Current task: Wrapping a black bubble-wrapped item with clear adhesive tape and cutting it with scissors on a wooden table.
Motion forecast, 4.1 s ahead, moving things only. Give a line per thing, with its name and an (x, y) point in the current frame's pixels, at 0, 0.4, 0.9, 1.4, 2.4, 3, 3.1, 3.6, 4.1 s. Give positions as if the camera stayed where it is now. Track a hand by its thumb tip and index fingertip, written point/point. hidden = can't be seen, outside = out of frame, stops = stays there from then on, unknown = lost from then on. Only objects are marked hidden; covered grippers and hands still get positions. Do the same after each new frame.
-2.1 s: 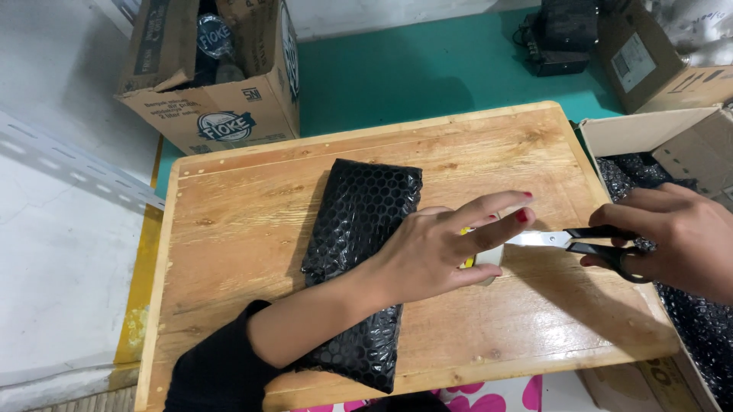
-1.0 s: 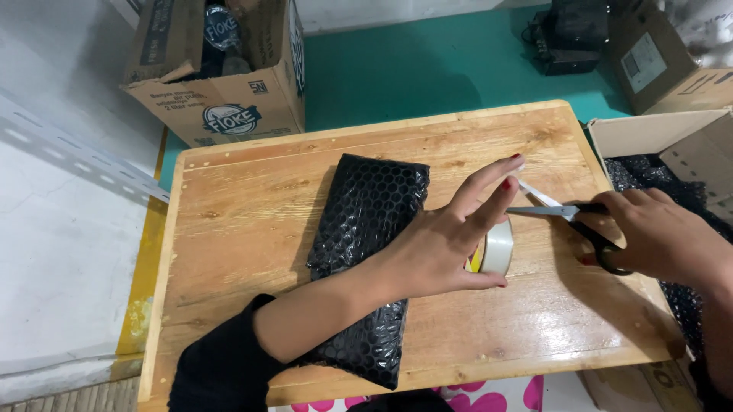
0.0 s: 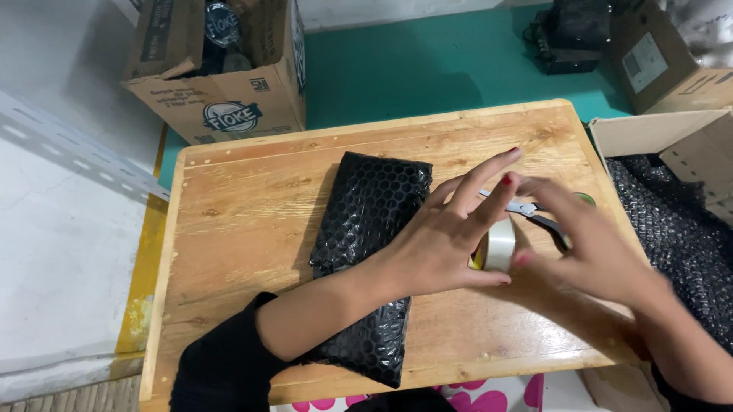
black bubble-wrapped package: (364, 259) (364, 259) (364, 259) (364, 259) (366, 266) (323, 238) stops
roll of clear tape: (495, 245) (496, 253) (512, 244) (510, 249) stops
strip of clear tape: hidden hidden hidden hidden (415, 246) (410, 267) (409, 270) (405, 279) (393, 276)
left hand: (514, 279)/(515, 180) (509, 289)/(523, 190) (523, 301)/(527, 171) (468, 338)/(490, 201) (405, 353)/(395, 235) (365, 278)/(365, 240) (359, 272)/(370, 236) (350, 266)/(367, 262) (358, 274)/(356, 276)
right hand: (512, 251)/(507, 190) (504, 226)/(485, 203) (506, 252)/(499, 199) (518, 253)/(494, 213) (424, 240)/(421, 246) (415, 257)/(412, 261) (409, 269)/(409, 271) (405, 275)/(400, 281) (390, 267)/(385, 277)

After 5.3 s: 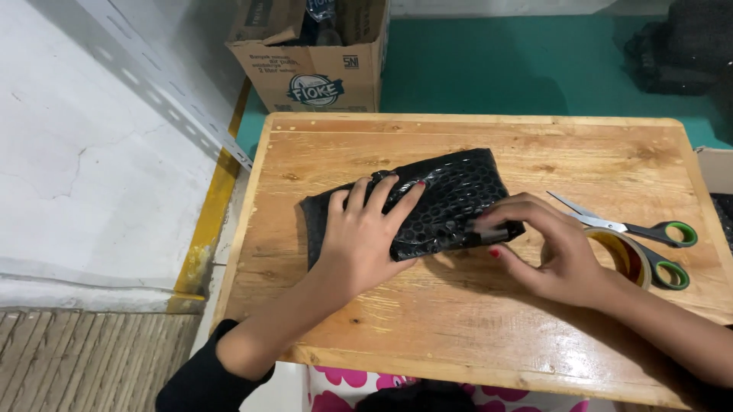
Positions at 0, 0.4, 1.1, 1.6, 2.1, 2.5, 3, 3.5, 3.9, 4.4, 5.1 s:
black bubble-wrapped package: (412, 213) (411, 214) (401, 242) (411, 238) (407, 229) (403, 216) (401, 215) (394, 211) stops
strip of clear tape: (490, 232) (491, 187) (468, 126) (473, 115) (459, 107) (445, 86) (447, 91) (453, 99) (458, 136) (464, 199) (435, 207)
left hand: (420, 259)/(418, 185) (394, 269)/(415, 176) (410, 266)/(426, 180) (432, 254)/(413, 212) (416, 231)/(421, 192) (433, 219)/(412, 184) (445, 246)/(426, 174) (435, 238)/(419, 197) (401, 227)/(410, 204) (389, 215)/(406, 206) (387, 218)/(406, 209)
right hand: (493, 247)/(483, 223) (476, 240)/(496, 183) (458, 241)/(464, 139) (460, 210)/(468, 131) (444, 221)/(455, 120) (437, 200)/(439, 101) (449, 198)/(447, 105) (447, 205)/(451, 116) (440, 211)/(449, 135) (450, 227)/(462, 178) (448, 201)/(431, 208)

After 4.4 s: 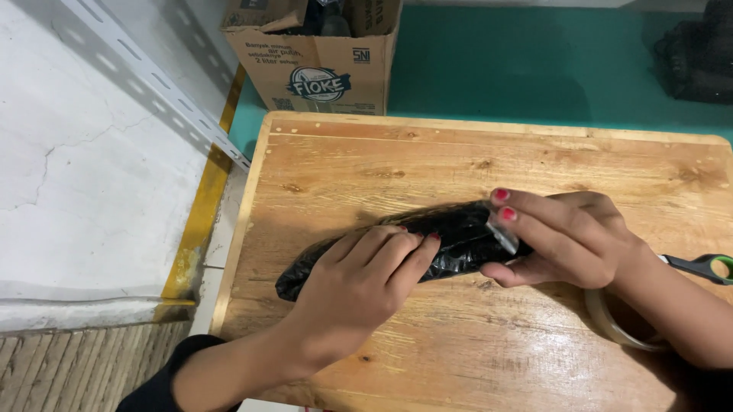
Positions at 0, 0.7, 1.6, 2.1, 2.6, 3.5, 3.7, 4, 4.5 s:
strip of clear tape: (502, 235) (469, 246) (435, 238) (434, 238) (439, 238) (442, 238) (453, 237) (459, 235) (460, 240)
left hand: (409, 248)/(432, 240) (407, 251)/(430, 242) (409, 256)/(435, 249) (408, 252)/(433, 248) (401, 250)/(422, 252) (418, 257)/(431, 254) stops
right hand: (481, 265)/(503, 212) (486, 241)/(463, 246) (458, 236)/(461, 226) (453, 238)/(463, 224) (453, 241)/(465, 228) (451, 242)/(465, 218) (471, 238)/(478, 214) (484, 234)/(495, 214) (484, 231)/(500, 213)

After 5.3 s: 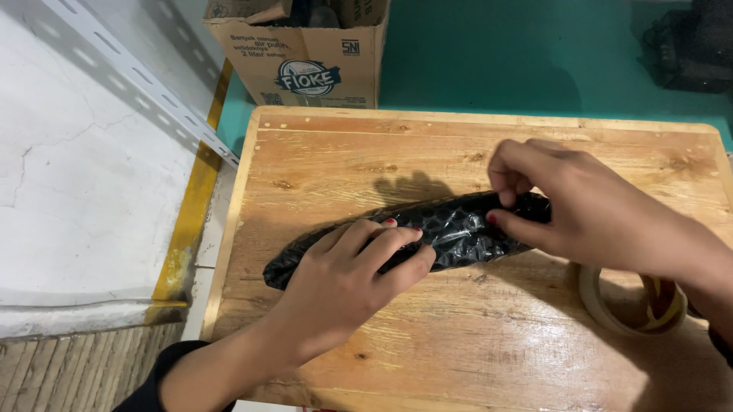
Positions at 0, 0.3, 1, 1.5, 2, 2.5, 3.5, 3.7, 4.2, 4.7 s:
black bubble-wrapped package: (410, 239) (414, 237) (415, 236) (417, 240) (418, 239) (405, 273) (429, 279) (424, 285) (430, 283) (431, 294)
left hand: (387, 257)/(427, 250) (387, 254)/(426, 248) (406, 259)/(442, 241) (406, 256)/(409, 262) (407, 263)/(435, 247) (409, 300)/(431, 301) (402, 318)/(414, 199) (402, 273)/(396, 186) (418, 318)/(393, 246) (439, 334)/(427, 304)
right hand: (495, 222)/(501, 201) (472, 283)/(438, 237) (489, 257)/(453, 233) (491, 251)/(484, 248) (481, 267)/(469, 236) (490, 316)/(487, 260) (488, 382)/(470, 329) (483, 352)/(493, 243) (496, 331)/(505, 255) (504, 337)/(522, 303)

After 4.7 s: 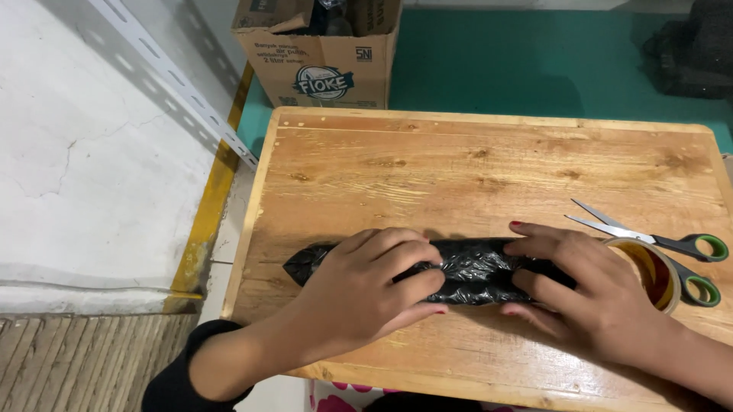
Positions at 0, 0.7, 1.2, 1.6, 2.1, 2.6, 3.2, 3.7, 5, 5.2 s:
black bubble-wrapped package: (435, 271) (438, 271) (437, 276) (434, 274) (442, 267) (439, 258) (438, 222) (447, 219) (411, 212) (410, 211)
left hand: (443, 307)/(431, 279) (429, 284)/(445, 240) (423, 275)/(425, 266) (467, 317)/(487, 280) (444, 282)/(470, 244) (431, 304)/(466, 230) (426, 257)/(461, 192) (433, 254)/(468, 184) (441, 239)/(447, 227) (438, 223)/(433, 221)
right hand: (502, 310)/(518, 279) (506, 298)/(528, 280) (506, 294)/(524, 282) (509, 284)/(520, 277) (516, 261)/(486, 252) (521, 251)/(493, 248) (511, 258)/(499, 205) (501, 120)/(459, 89) outside outside

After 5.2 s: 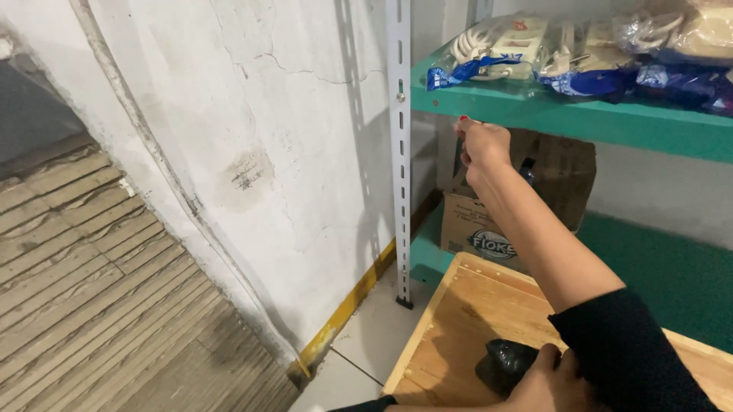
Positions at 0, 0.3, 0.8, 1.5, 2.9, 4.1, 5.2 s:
black bubble-wrapped package: (555, 378) (555, 378) (563, 379) outside (613, 394) (610, 394) (605, 386)
strip of clear tape: hidden (463, 111) (468, 105) (583, 346) (632, 404) (608, 387) (610, 384)
left hand: (588, 404)/(579, 401) (588, 402)/(579, 388) outside/(620, 409) outside/(652, 390) (607, 388)/(635, 353) (592, 385)/(614, 374) (595, 381)/(609, 377)
right hand: (459, 126)/(462, 127) (464, 123)/(460, 122) (471, 114)/(466, 116) (571, 325)/(589, 348) (632, 394)/outside (617, 394)/(634, 398) (615, 393)/(642, 402)

